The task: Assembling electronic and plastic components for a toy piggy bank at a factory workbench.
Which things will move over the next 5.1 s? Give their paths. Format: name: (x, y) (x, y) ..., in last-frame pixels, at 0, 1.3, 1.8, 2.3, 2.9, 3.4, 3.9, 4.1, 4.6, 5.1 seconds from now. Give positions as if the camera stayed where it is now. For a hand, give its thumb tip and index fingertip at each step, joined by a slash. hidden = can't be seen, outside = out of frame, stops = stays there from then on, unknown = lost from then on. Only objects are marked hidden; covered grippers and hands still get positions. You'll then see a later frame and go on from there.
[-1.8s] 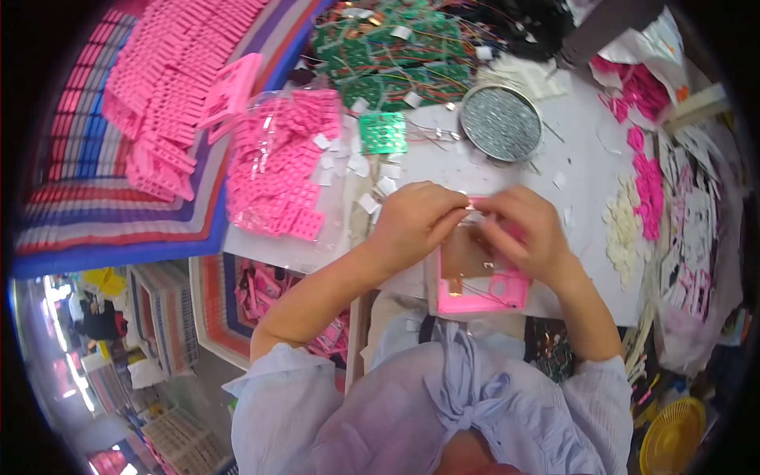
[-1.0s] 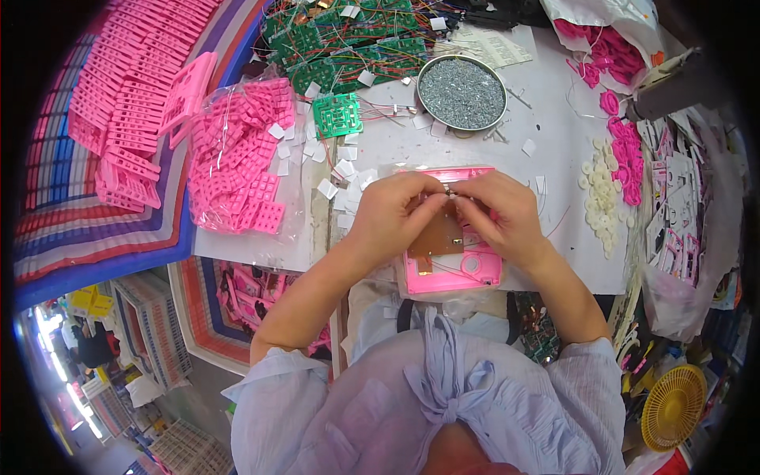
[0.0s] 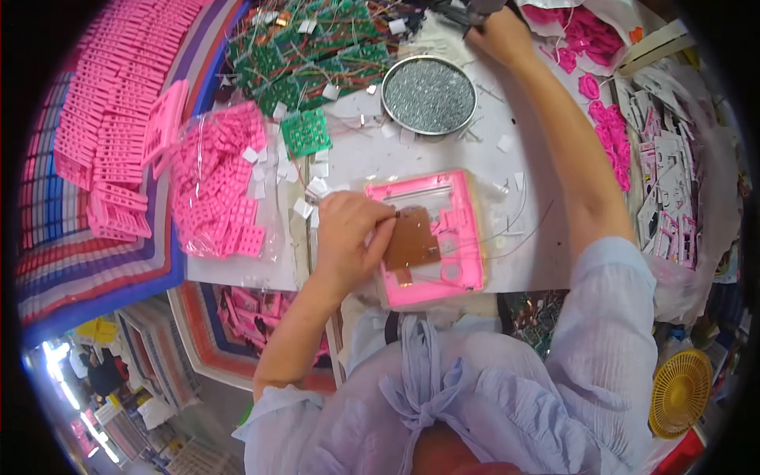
black plastic motor mechanism: hidden (423, 244) (422, 246) (430, 235) (430, 235) (436, 230) (431, 235) (427, 236) (423, 236) (432, 230)
gray electric screwdriver: (484, 7) (484, 7) (534, 10) (589, 20) (635, 134) (636, 260) (596, 219) (586, 222) (571, 280) (582, 16)
left hand: (390, 221)/(389, 215) (399, 235)/(402, 221) (414, 219)/(409, 215) (429, 100)/(426, 98) (444, 184)/(431, 177) (430, 264)/(428, 250) (418, 260)/(407, 230) (417, 261)/(404, 229) (419, 257)/(406, 230) (415, 257)/(409, 224)
right hand: (470, 31)/(478, 20) (452, 256)/(422, 226) (451, 256)/(426, 223) (568, 7)/outside (548, 165)/(531, 83) (482, 328)/(494, 247) (427, 246)/(442, 198) (414, 249)/(431, 205) (394, 272)/(412, 239) (459, 244)/(428, 196)

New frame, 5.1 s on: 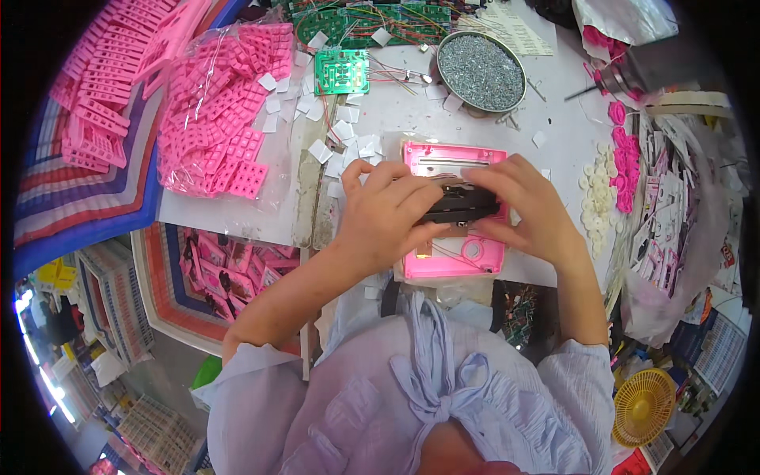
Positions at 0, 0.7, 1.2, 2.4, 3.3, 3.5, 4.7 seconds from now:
pink panel with brown circuit board: (454, 210) (454, 210) (454, 210) (454, 210) (454, 210) (454, 210) (276, 259)
black plastic motor mechanism: (455, 204) (456, 162) (449, 159) (454, 162) (454, 162) (454, 162) (256, 218)
gray electric screwdriver: (659, 64) (659, 64) (659, 64) hidden (658, 273) (656, 268) (631, 49)
left hand: (430, 229)/(438, 192) (437, 218)/(438, 165) (425, 215)/(437, 172) (479, 77)/(473, 71) (470, 243)/(474, 233) (473, 243)/(479, 231) (256, 246)/(253, 203)
right hand: (484, 224)/(470, 167) (478, 180)/(478, 152) (478, 184)/(474, 153) unknown

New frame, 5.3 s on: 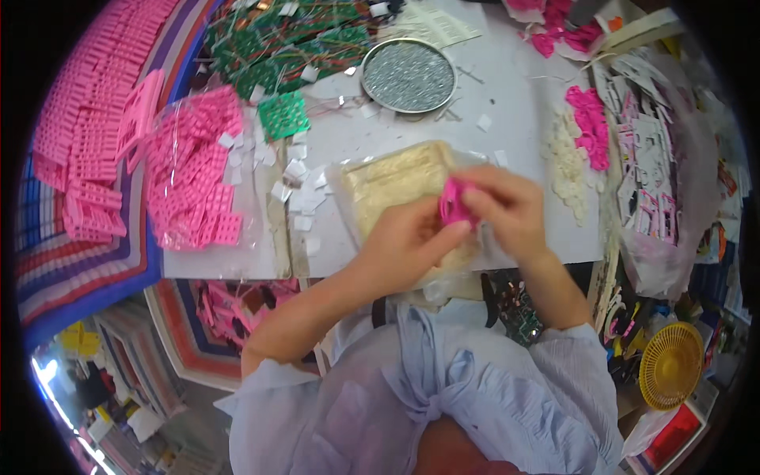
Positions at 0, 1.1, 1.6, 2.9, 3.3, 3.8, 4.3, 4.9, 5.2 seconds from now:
dark pink plastic knob: (457, 204) (430, 224) (432, 215) hidden hidden hidden hidden hidden hidden
pink panel with keypad grid: hidden hidden hidden (349, 158) (324, 156) (365, 147) (365, 167) (367, 177) (367, 179)
Hello Kitty printed faceplate: hidden hidden hidden (404, 202) (389, 206) (345, 178) (350, 187) (350, 196) (348, 195)
left hand: (455, 233)/(453, 224) (184, 78)/(142, 74) (134, 112)/(120, 116) (350, 238)/(338, 203) (330, 226)/(314, 200) (307, 208)/(264, 161) (351, 215)/(282, 157) (357, 222)/(291, 170) (353, 226)/(286, 166)
right hand: (467, 191)/(465, 162) (442, 217)/(440, 194) (457, 208)/(459, 171) (398, 266)/(395, 180) (409, 211)/(403, 164) (438, 207)/(418, 168) (424, 209)/(390, 164) (400, 255)/(381, 178) (407, 253)/(390, 181)

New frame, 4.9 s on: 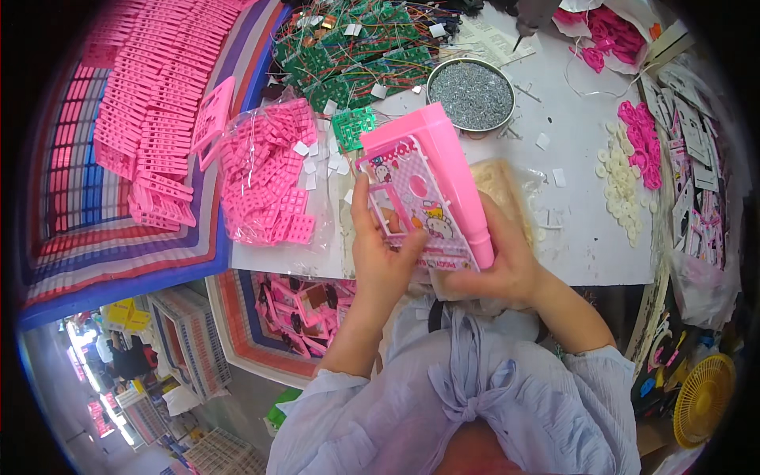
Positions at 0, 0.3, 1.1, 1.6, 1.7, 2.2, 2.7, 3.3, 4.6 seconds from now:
pink panel with keypad grid: (432, 190) (432, 192) (425, 208) (439, 190) (439, 184) (450, 171) (474, 232) stops
Hello Kitty printed faceplate: (416, 207) (415, 206) (425, 220) (432, 202) (431, 199) (450, 187) hidden hidden hidden
left hand: (421, 232)/(362, 181) (418, 235)/(357, 176) (349, 181)/(368, 175) (357, 190)/(395, 186) (357, 188)/(393, 186) (378, 162)/(389, 138) (428, 285)/(448, 263) (461, 297)/(477, 258) (468, 264)/(476, 244)
right hand: (458, 264)/(445, 192) (465, 262)/(453, 195) (477, 248)/(464, 198) (481, 253)/(481, 205) (478, 251)/(479, 201) (506, 228)/(498, 177) (517, 232)/(497, 192) (598, 169)/(596, 157) (501, 229)/(501, 216)

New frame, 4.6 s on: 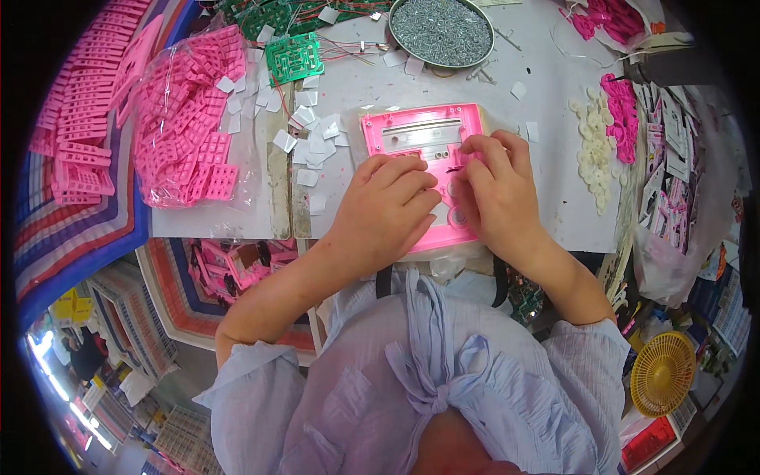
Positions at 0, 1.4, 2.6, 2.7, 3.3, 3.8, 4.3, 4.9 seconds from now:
gray electric screwdriver: hidden (657, 189) (597, 146) (659, 156) (662, 109) (677, 116) hidden hidden
pink button keypad: hidden hidden hidden hidden hidden hidden (351, 167) (329, 182)
pink button keypad: hidden hidden hidden hidden hidden hidden (343, 138) (395, 74)
left hand: (424, 219)/(436, 197) (450, 199)/(457, 193) (438, 214)/(447, 199) (414, 177)/(423, 158) (226, 55)/(200, 65) (204, 75)/(196, 78) (319, 161)/(336, 129) (304, 180)/(313, 173)
right hand: (465, 181)/(467, 167) (604, 212)/(589, 112) (503, 175)/(498, 119) (608, 157)/(585, 87) (607, 96)/(599, 57) (621, 105)/(611, 61) (424, 167)/(421, 85) (396, 83)/(392, 55)

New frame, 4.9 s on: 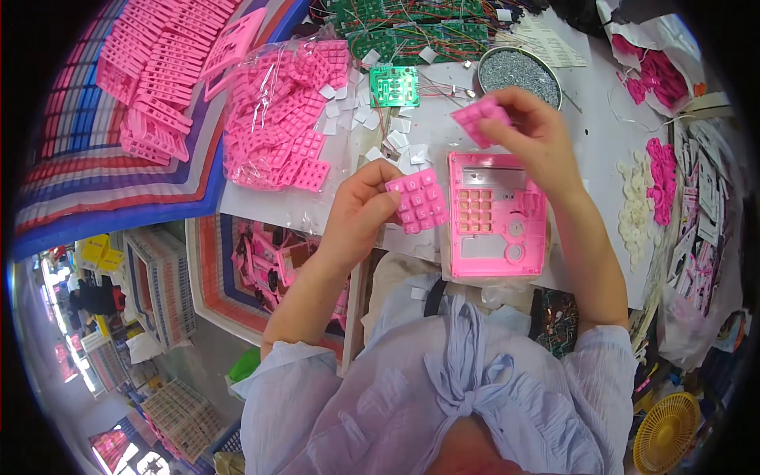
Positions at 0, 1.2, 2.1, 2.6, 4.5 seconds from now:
pink button keypad: (417, 199) hidden hidden (499, 212) hidden
pink button keypad: (481, 120) (458, 125) stops
green and brown wired circuit board: (394, 87) (394, 87) (455, 175) (439, 188) (484, 213)
left hand: (395, 192)/(403, 189) (384, 132)/(374, 123) (448, 207)/(473, 185) (436, 205)/(443, 180) (439, 296)/(446, 240)
right hand: (484, 129)/(482, 104) (471, 280)/(472, 200) (494, 165)/(454, 152) (522, 180)/(509, 166) (492, 208)/(482, 178)

